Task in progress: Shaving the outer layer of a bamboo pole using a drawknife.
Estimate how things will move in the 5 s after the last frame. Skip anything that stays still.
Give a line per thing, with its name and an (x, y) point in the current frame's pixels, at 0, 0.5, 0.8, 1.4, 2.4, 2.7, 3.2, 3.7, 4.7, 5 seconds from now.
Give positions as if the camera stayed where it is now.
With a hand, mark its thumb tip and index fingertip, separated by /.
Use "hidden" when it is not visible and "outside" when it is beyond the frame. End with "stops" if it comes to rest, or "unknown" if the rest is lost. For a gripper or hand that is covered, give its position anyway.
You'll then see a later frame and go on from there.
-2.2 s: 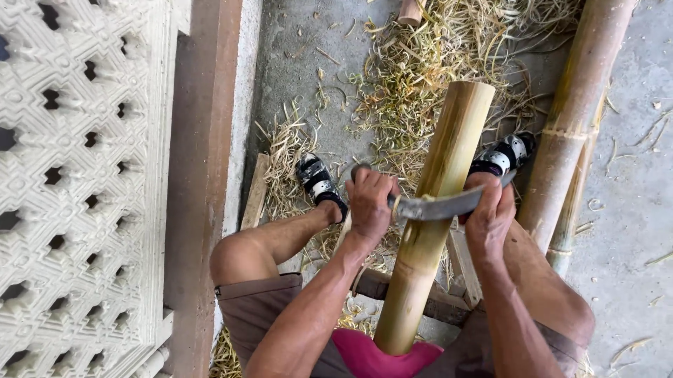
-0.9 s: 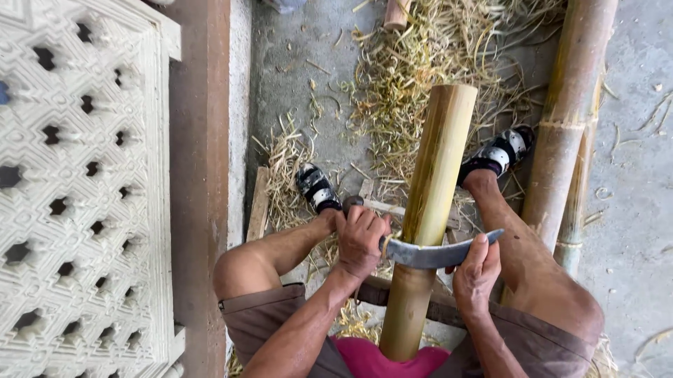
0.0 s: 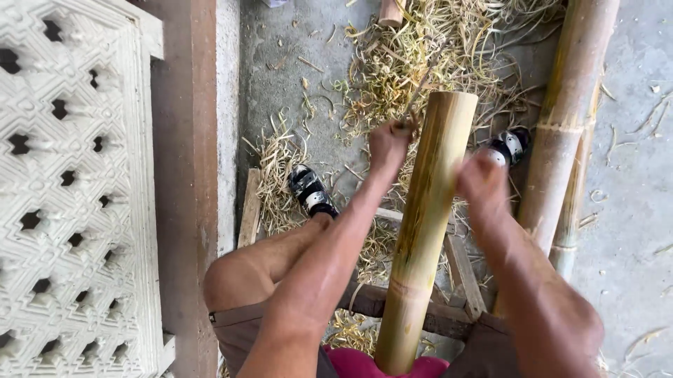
curved drawknife: (416, 99) (414, 136) (428, 187) (425, 294) (437, 216) (433, 238) (433, 234) (423, 275) (420, 296) (426, 259)
short yellow-green bamboo pole: (424, 231) (428, 246) (439, 257) stops
left hand: (410, 120)/(410, 132) (411, 175)/(418, 185) (395, 190)/(387, 197) (401, 260)/(387, 269) (413, 190)/(405, 198) (414, 219)/(407, 219) (416, 204)/(404, 212) (405, 245)/(396, 250) (405, 260)/(392, 268) (410, 226)/(398, 234)
right hand: (455, 164)/(475, 153) (404, 284)/(421, 254) (460, 261)/(453, 247) (491, 273)/(472, 288) (517, 193)/(491, 201) (509, 216)/(484, 226) (514, 217)/(488, 223) (497, 257)/(473, 263) (490, 276)/(467, 283) (500, 244)/(474, 251)

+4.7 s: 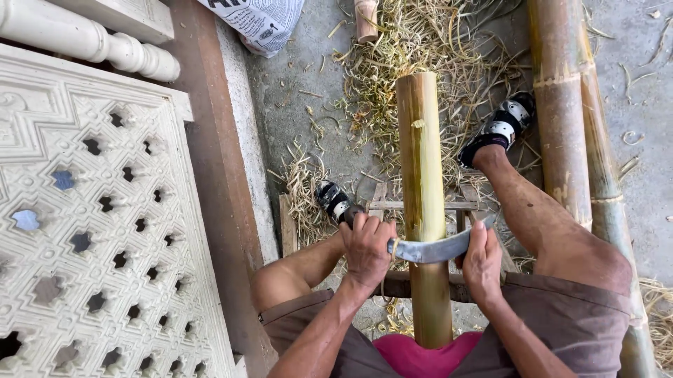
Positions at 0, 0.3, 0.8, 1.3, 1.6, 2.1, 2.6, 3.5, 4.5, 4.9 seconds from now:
curved drawknife: (421, 251) (416, 214) (412, 77) (417, 250) (414, 200) (415, 86) (418, 209) (415, 169) (408, 72) (422, 258)
left hand: (398, 220)/(388, 230) (393, 187)/(385, 197) (378, 58)/(377, 67) (396, 213)/(384, 224) (395, 173)/(382, 181) (383, 73)/(381, 80) (399, 181)/(385, 190) (389, 150)/(383, 157) (376, 68)/(375, 74) (389, 230)/(382, 242)
right hand: (483, 217)/(468, 232) (483, 183)/(465, 199) (481, 32)/(463, 55) (480, 214)/(465, 229) (482, 168)/(465, 184) (483, 44)/(465, 68) (484, 183)/(467, 199) (481, 124)/(465, 142) (476, 22)/(463, 49) (475, 213)/(468, 228)

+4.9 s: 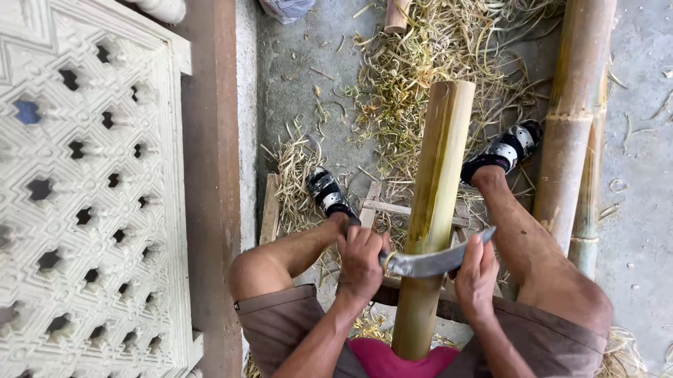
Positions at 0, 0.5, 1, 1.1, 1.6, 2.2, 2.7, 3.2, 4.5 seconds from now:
curved drawknife: (419, 265) (431, 136) (436, 167) (428, 224) (423, 189) (430, 161) (413, 242) (433, 113) (415, 242)
left hand: (393, 232)/(383, 242) (402, 116)/(397, 123) (407, 150)/(400, 155) (402, 202)/(393, 210) (393, 167)/(388, 177) (400, 147)/(394, 153) (385, 217)/(376, 230) (400, 96)/(396, 107) (384, 214)/(377, 221)
right hand: (479, 231)/(467, 243) (508, 93)/(487, 112) (507, 126)/(489, 143) (488, 193)/(483, 193) (493, 151)/(478, 168) (475, 129)/(483, 133) (478, 211)/(468, 225) (510, 58)/(493, 80) (473, 208)/(469, 214)

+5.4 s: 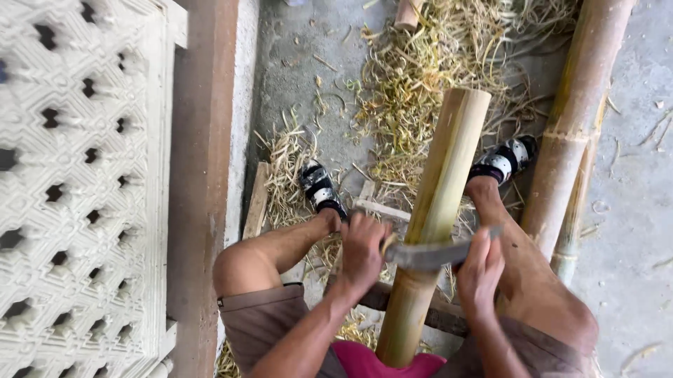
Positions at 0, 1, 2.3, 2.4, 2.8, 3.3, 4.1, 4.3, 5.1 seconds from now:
curved drawknife: (419, 256) (440, 202) (383, 132) (369, 175) (355, 220) (350, 211) (329, 207) (333, 216) (346, 246)
short yellow-green bamboo pole: (430, 227) (430, 227) (459, 244) (467, 249) (458, 256) (452, 239) (451, 247) (444, 243) (448, 229)
left hand: (399, 228)/(386, 235) (413, 180)/(404, 186) (355, 163)/(346, 165) (339, 197)/(327, 195) (326, 232)/(316, 235) (320, 227)/(311, 227) (298, 225)/(288, 221) (305, 230)/(293, 234) (308, 257)/(303, 253)
right hand: (484, 226)/(476, 223) (513, 175)/(491, 186) (434, 250)/(474, 234) (428, 262)/(481, 249) (427, 266)/(477, 255) (418, 253)/(463, 250) (418, 283)/(449, 262) (406, 297)/(447, 273) (417, 303)/(440, 274)

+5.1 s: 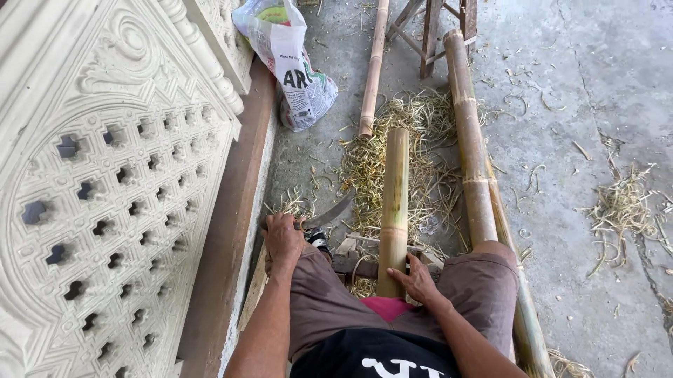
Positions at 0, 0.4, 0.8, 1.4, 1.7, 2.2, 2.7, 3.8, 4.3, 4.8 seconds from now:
curved drawknife: (322, 217) (320, 208) (327, 206) (382, 256) (385, 270) (384, 214) (384, 220) (382, 239) (385, 220) (386, 210)
left hand: (298, 230)/(294, 225) (294, 222)/(291, 217) (301, 219)/(298, 213) (364, 246)/(355, 250) (368, 250)/(358, 255) (368, 206)/(363, 206) (368, 203)/(364, 209) (371, 217)/(364, 224) (374, 203)/(369, 208) (375, 191)/(369, 195)
right hand: (387, 270)/(402, 255) (389, 270)/(410, 254) (386, 283)/(399, 267) (432, 251)/(418, 263) (422, 251)/(415, 268) (421, 194)/(413, 209) (425, 200)/(416, 215) (427, 221)/(417, 237) (429, 205)/(418, 219) (430, 197)/(419, 210)

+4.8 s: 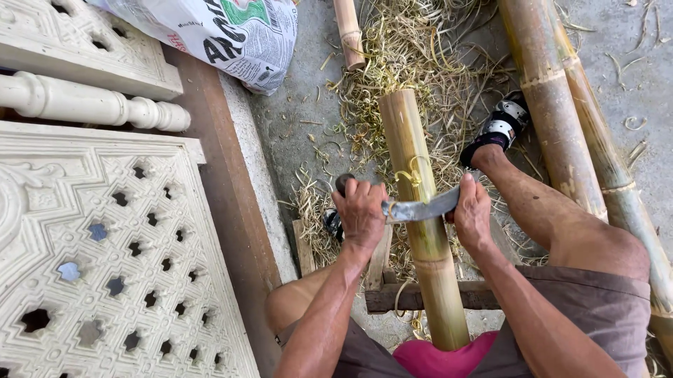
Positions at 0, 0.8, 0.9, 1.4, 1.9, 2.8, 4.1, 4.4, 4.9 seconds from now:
curved drawknife: (410, 211) (397, 126) (410, 195) (405, 183) (386, 97) (410, 206) (423, 267) (418, 239) (397, 128)
left hand: (387, 187)/(381, 195) (369, 121)/(368, 126) (383, 168)/(379, 170) (383, 169)/(374, 173) (356, 86)/(354, 90) (388, 181)/(379, 187) (393, 244)/(387, 259) (389, 221)/(384, 232) (366, 114)/(363, 126)
right hand: (471, 173)/(458, 193) (458, 99)/(447, 116) (469, 152)/(456, 172) (465, 147)/(453, 167) (441, 57)/(432, 76) (472, 176)/(458, 196) (476, 221)/(469, 240) (475, 193)/(467, 212) (453, 73)/(444, 95)

